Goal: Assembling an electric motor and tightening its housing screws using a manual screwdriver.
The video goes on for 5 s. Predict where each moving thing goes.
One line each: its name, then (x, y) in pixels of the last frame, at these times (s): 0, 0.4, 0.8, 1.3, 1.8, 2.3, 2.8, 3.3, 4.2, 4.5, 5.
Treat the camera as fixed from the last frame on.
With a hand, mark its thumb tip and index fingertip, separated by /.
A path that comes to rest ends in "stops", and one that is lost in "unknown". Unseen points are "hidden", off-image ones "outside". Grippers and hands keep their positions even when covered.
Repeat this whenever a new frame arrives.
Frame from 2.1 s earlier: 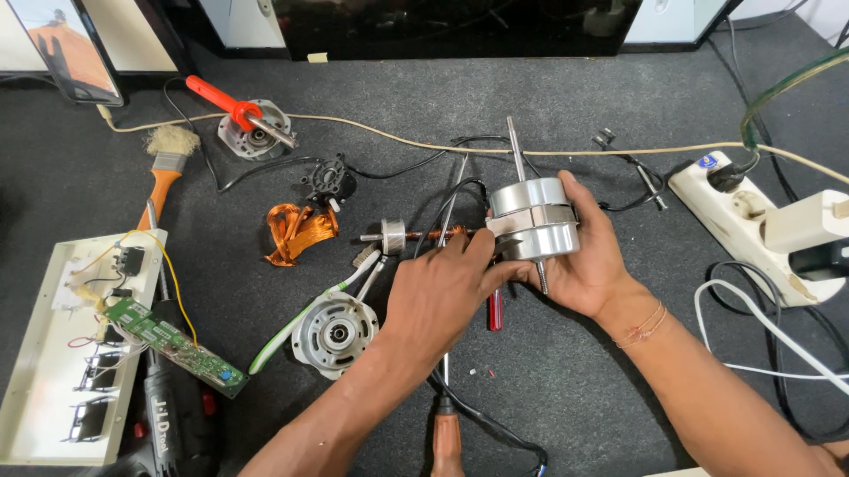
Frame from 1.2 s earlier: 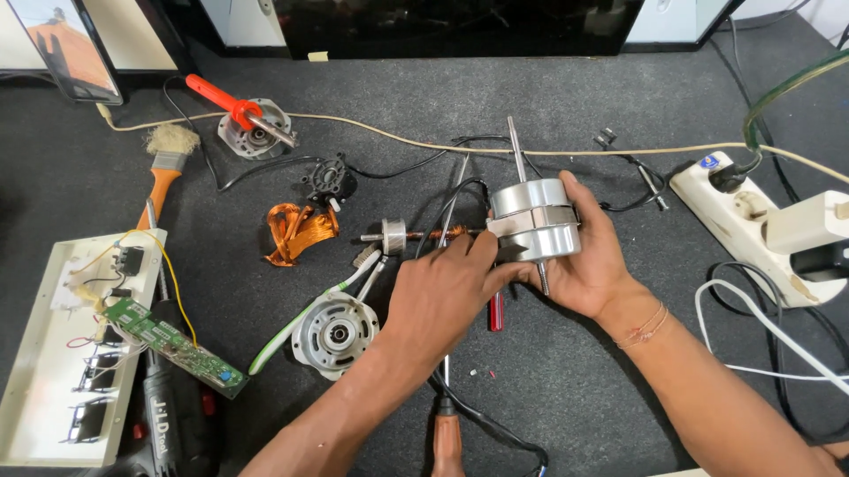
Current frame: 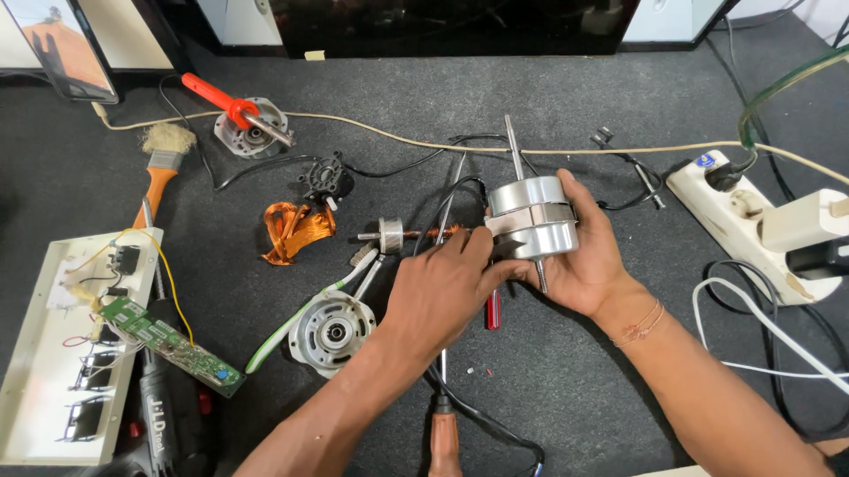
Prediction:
silver electric motor with shaft and black cord: (532, 219) (531, 218) (531, 217) (532, 217) (532, 219) (526, 224) (525, 227) (523, 228) (530, 213) (519, 221) (508, 236)
small flat dark blade: (507, 248) (507, 252) (506, 254) (505, 252) (501, 256) (499, 257) (503, 258) (503, 269) (431, 193) (443, 201) (458, 225)
left hand: (524, 266)/(481, 257) (521, 265)/(483, 255) (522, 264)/(484, 259) (523, 263)/(483, 261) (521, 263)/(482, 261) (521, 270)/(475, 266) (522, 273)/(481, 264) (525, 280)/(484, 279) (443, 195)/(457, 235) (454, 211)/(468, 221) (497, 245)/(471, 225)
right hand: (560, 172)/(511, 198) (559, 172)/(511, 197) (559, 172)/(509, 197) (561, 173)/(513, 198) (560, 174)/(515, 199) (553, 175)/(523, 203) (547, 173)/(527, 201) (546, 174)/(527, 202) (576, 181)/(516, 171) (547, 222)/(521, 168) (512, 270)/(511, 198)

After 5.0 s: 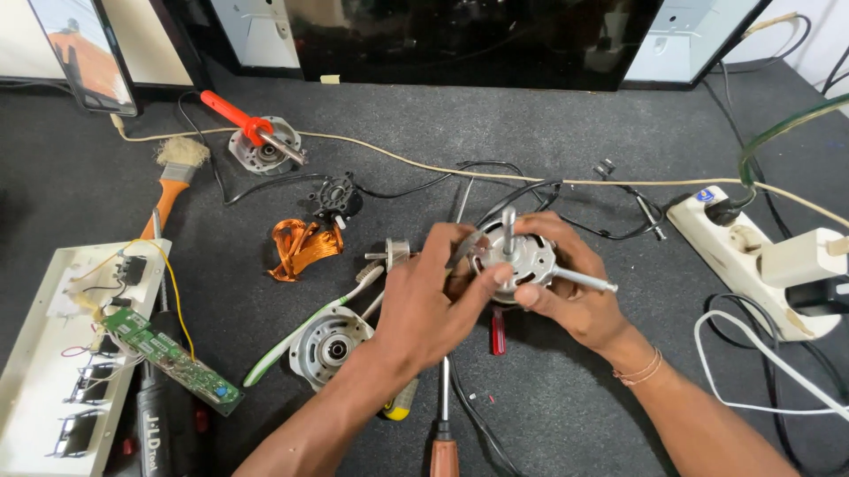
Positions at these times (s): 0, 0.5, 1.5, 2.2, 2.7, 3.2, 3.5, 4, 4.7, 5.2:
silver electric motor with shaft and black cord: (515, 262) (501, 278) (530, 283) (568, 299) (574, 303) (571, 291) (571, 291) (569, 297) (568, 307) (578, 322)
small flat dark blade: (467, 249) (473, 270) (500, 295) (517, 289) (529, 310) (538, 305) (534, 304) (528, 301) (520, 298) (506, 313)
left hand: (504, 271)/(479, 250) (499, 282)/(480, 282) (526, 301)/(521, 288) (513, 290)/(501, 294) (520, 307)/(514, 310) (532, 318)/(515, 322) (518, 300)/(504, 311) (509, 286)/(493, 302) (514, 302)/(500, 317) (519, 319)/(506, 340)
right hand: (518, 296)/(518, 225) (496, 304)/(497, 227) (549, 251)/(509, 236) (571, 242)/(550, 242) (571, 239)/(542, 242) (565, 241)/(542, 233) (572, 243)/(553, 233) (573, 243)/(550, 236) (570, 260)/(546, 242) (578, 272)/(562, 263)

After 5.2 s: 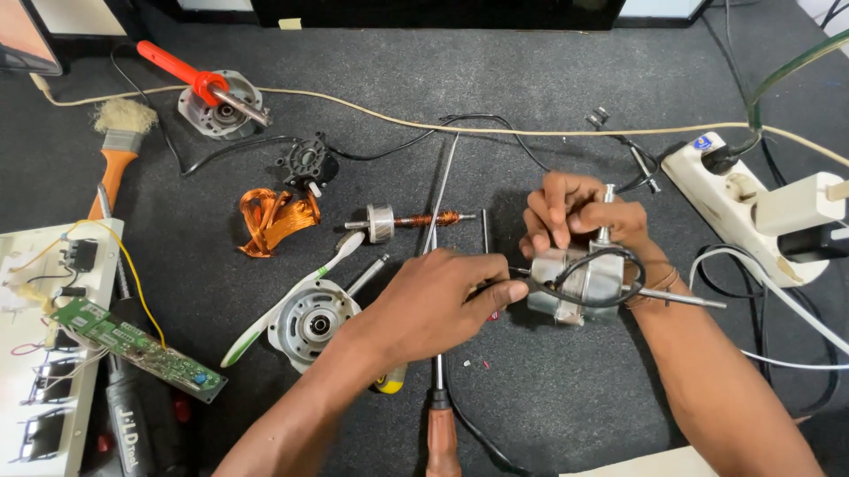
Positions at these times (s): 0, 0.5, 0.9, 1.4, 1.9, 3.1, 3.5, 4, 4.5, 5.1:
silver electric motor with shaft and black cord: (576, 282) (576, 284) (577, 286) (571, 266) (566, 254) (562, 257) (567, 272) (569, 287) (576, 292) (567, 297)
small flat dark blade: (501, 278) (533, 272) (535, 285) (538, 297) hidden hidden (520, 266) (475, 253) (544, 293) hidden
left hand: (516, 284)/(502, 306) (522, 276)/(516, 293) (530, 294)/(518, 301) (538, 309)/(514, 309) (500, 291)/(511, 286) (495, 290)/(501, 289) (516, 276)/(492, 286) (503, 251)/(466, 274) (543, 295)/(519, 293) (506, 253)/(484, 263)
right hand: (575, 231)/(558, 221) (576, 235)/(558, 232) (573, 236)/(545, 234) (566, 211)/(531, 206) (562, 197)/(522, 195) (560, 204)/(539, 196) (561, 217)/(538, 214) (563, 234)/(531, 235) (561, 246)/(509, 244) (555, 263)/(499, 249)

